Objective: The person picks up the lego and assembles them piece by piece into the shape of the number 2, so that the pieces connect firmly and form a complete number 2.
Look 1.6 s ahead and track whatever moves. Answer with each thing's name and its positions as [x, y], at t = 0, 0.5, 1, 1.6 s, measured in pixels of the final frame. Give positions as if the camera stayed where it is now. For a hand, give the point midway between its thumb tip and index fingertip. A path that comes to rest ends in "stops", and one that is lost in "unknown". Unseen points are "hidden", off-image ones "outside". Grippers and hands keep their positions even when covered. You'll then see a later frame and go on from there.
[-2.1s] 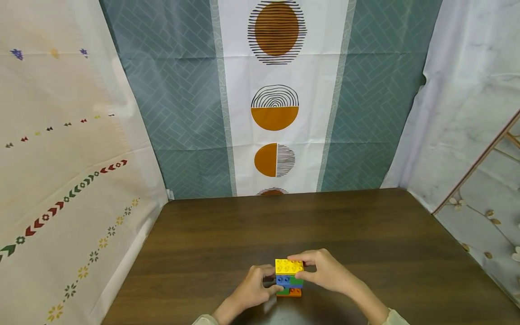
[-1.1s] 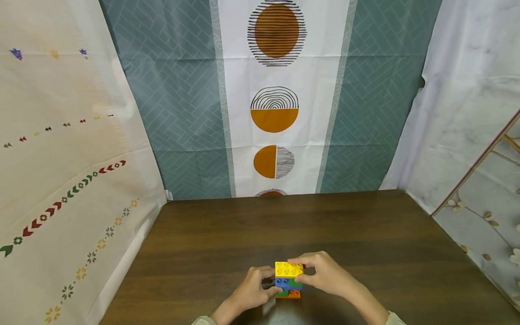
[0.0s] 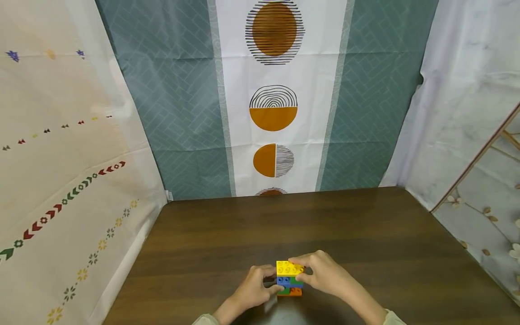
yellow lego brick: [290, 268] [290, 269] [288, 266] [285, 236]
blue, green and orange lego stack: [290, 285] [290, 285] [289, 286] [284, 264]
left hand: [285, 283] [283, 284] [283, 282] [274, 264]
right hand: [290, 271] [288, 271] [287, 266] [288, 237]

